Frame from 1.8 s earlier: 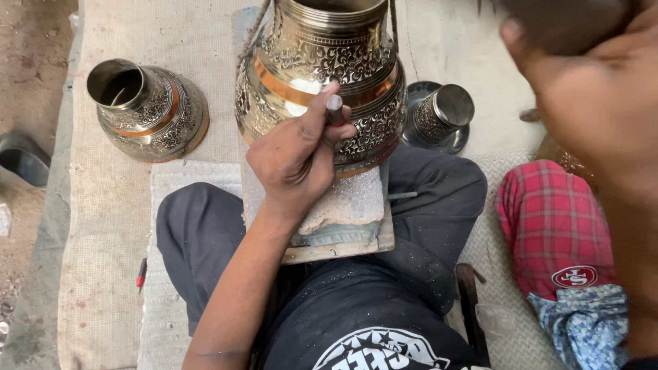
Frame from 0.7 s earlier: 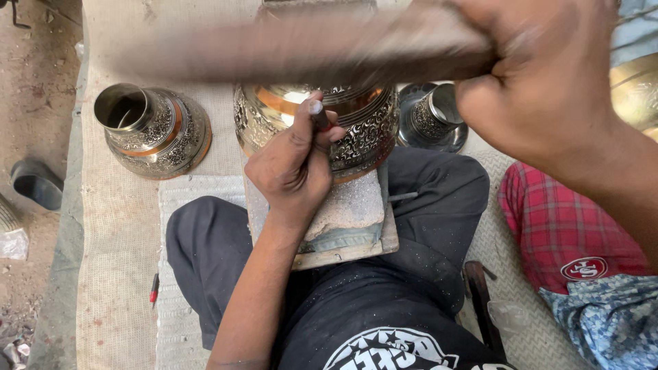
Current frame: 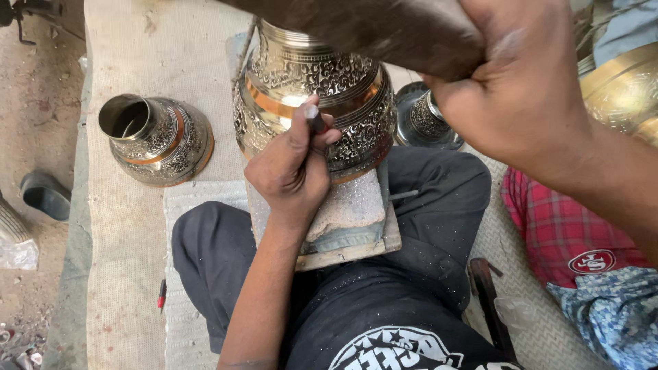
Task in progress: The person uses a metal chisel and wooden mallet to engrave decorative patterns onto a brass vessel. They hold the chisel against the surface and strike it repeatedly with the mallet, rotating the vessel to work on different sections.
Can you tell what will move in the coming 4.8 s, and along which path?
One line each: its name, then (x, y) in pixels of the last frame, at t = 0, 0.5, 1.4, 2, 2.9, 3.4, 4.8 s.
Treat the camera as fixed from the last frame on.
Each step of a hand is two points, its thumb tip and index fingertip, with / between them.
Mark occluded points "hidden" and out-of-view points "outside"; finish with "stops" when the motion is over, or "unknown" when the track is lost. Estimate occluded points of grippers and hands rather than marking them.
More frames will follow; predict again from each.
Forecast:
wooden mallet stick: (380, 26) (375, 89) (489, 96) (372, 81) (394, 117) (397, 121) (522, 66)
metal chisel with red band: (315, 118) (318, 122) (324, 129) (331, 135) hidden hidden (330, 123)
left hand: (320, 126)/(312, 97) (331, 128)/(330, 120) (325, 139)/(329, 108) (321, 141)/(343, 118) (329, 142)/(345, 134) (309, 151)/(318, 150) (322, 128)/(345, 105)
right hand: (440, 59)/(411, 39) (452, 76)/(422, 49) (437, 163)/(463, 126) (446, 92)/(422, 66) (461, 118)/(454, 94) (468, 117)/(464, 94) (452, 89)/(443, 71)

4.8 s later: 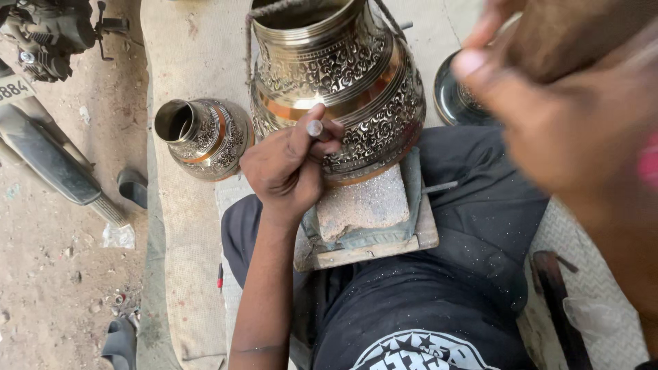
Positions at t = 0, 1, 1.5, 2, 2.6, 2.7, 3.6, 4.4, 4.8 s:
wooden mallet stick: (576, 36) (331, 104) (320, 85) (381, 19) (347, 71) (410, 39) (422, 16) outside outside
metal chisel with red band: (317, 131) (301, 133) (292, 135) (285, 127) (275, 131) (164, 114) (169, 49) (238, 52) (207, 28)
loop of rope: (272, 8) (272, 8) (272, 8) (272, 8) (272, 8) (272, 8) (272, 8) (238, 34) (225, 47)
left hand: (313, 134)/(326, 111) (284, 149)/(292, 122) (286, 148)/(279, 115) (270, 154)/(263, 125) (255, 150)/(240, 126) (194, 116)/(148, 87) (189, 55)/(170, 13) (259, 60)/(266, 51) (273, 103)/(256, 76)
right hand: (466, 79)/(448, 56) (436, 84)/(396, 64) (405, 82)/(387, 65) (372, 94)/(352, 76) (425, 112)/(411, 84) (424, 112)/(432, 77) (413, 63)/(413, 70) (353, 3)/outside (332, 15)/outside

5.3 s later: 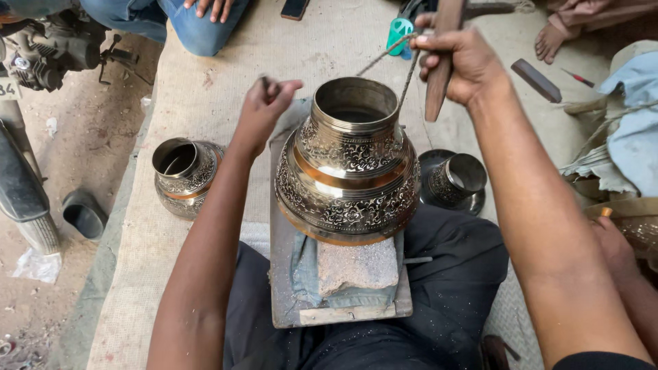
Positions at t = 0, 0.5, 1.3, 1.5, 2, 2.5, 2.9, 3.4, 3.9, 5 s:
wooden mallet stick: (444, 46) (412, 39) (452, 85) (480, 122) (510, 178) (544, 196) (490, 189) (480, 213) (479, 215) (443, 232)
metal chisel with red band: (266, 86) (284, 97) (242, 144) (232, 168) (323, 172) (396, 210) (413, 223) hidden hidden hidden
loop of rope: (401, 43) (377, 81) (345, 171) (383, 171) stops
left hand: (305, 74)/(285, 84) (317, 93)/(293, 92) (284, 148)/(257, 149) (241, 156)/(235, 150) (331, 185)/(322, 154) (400, 216)/(406, 185) (402, 220)/(431, 203) (395, 225)/(415, 205) (395, 224)/(409, 223) (383, 232)/(392, 231)
right hand: (406, 44)/(408, 26) (394, 90)/(393, 64) (425, 154)/(447, 135) (454, 177)/(469, 168) (478, 216)/(488, 208) (488, 241)/(506, 219) (545, 198)/(558, 195) (541, 211)/(534, 195) (541, 206)/(534, 200) (527, 220)/(515, 220)

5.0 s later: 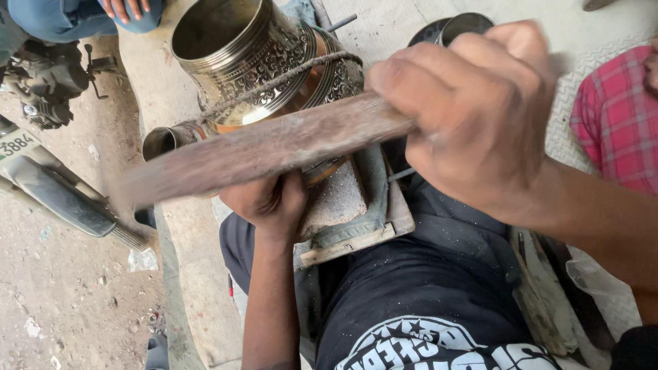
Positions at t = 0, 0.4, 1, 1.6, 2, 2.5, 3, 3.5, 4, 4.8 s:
wooden mallet stick: (303, 139) (318, 101) (258, 102) (344, 77) (452, 97) outside (333, 11) (335, 21) (387, 35) (364, 41)
metal chisel with red band: hidden (267, 148) (266, 144) (204, 161) (225, 103) (254, 61) hidden hidden hidden hidden
left hand: (286, 156)/(289, 152) (281, 146)/(266, 130) (272, 147)/(259, 123) (234, 161)/(187, 138) (248, 120)/(196, 70) (258, 87)/(243, 20) (259, 96)/(265, 81) (264, 102)/(263, 74) (269, 96)/(276, 50) (262, 107)/(262, 53)
right hand: (411, 81)/(389, 88) (408, 71)/(389, 71) (377, 58)/(345, 43) (440, 117)/(422, 92) (426, 155)/(438, 126) outside outside (433, 4)/outside (463, 8)/outside (436, 15)/outside

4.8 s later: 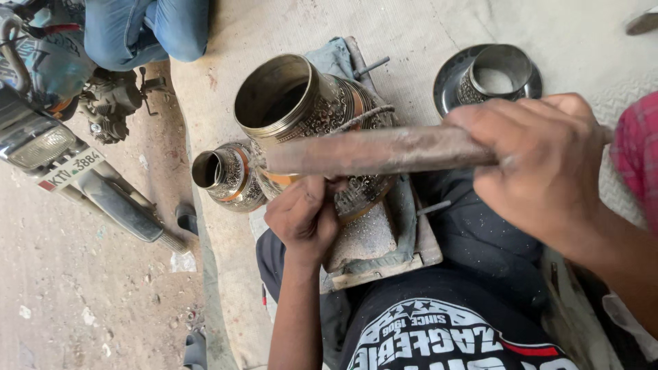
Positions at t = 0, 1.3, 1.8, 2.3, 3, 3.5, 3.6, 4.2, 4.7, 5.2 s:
wooden mallet stick: (406, 150) hidden hidden (482, 107) (497, 140) (494, 137) (494, 137) (491, 135) (496, 151) (441, 101)
metal chisel with red band: hidden (244, 206) (229, 174) (200, 108) (244, 235) (245, 208) (246, 202) (249, 147) (298, 166) (333, 160)
left hand: (321, 189)/(328, 163) (242, 200)/(237, 189) (246, 179)/(222, 160) (217, 111)/(190, 72) (257, 220)/(246, 210) unknown
right hand: (466, 135)/(452, 125) (343, 152)/(353, 150) (331, 202)/(344, 203) (450, 137)/(461, 150) (474, 155)/(482, 165) unknown

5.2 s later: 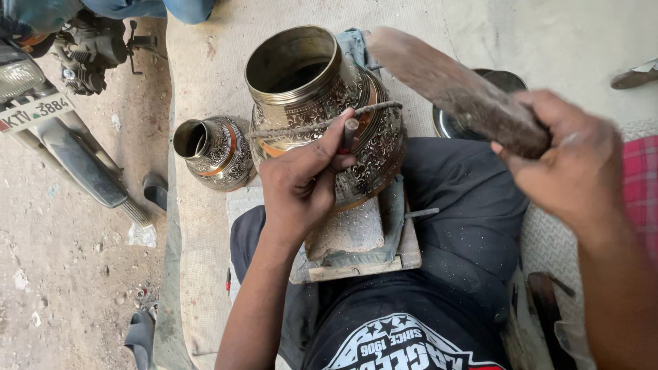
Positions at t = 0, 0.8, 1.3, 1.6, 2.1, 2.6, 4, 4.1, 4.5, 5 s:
wooden mallet stick: (468, 98) (446, 105) (536, 56) (436, 110) (450, 61) (436, 123) (508, 52) (536, 61) (464, 96) (442, 130)
metal chisel with red band: (349, 136) (340, 128) (361, 130) (360, 133) (355, 130) (356, 133) (384, 115) (384, 116) (381, 120) (380, 120)
left hand: (327, 163)/(347, 115) (337, 148)/(344, 103) (341, 150)/(364, 108) (347, 147)/(369, 112) (337, 150)/(368, 108) (339, 142)/(371, 111) (365, 134)/(401, 92) (362, 135)/(400, 93) (359, 138)/(398, 97) (360, 138)/(402, 100)
right hand: (491, 139)/(506, 104) (523, 147)/(505, 104) (492, 123)/(503, 95) (483, 116)/(479, 97) (479, 127)/(481, 102) (477, 136)/(479, 110) (513, 116)/(533, 81) (495, 126)/(511, 91) (479, 151)/(484, 117) (478, 165)/(486, 130)

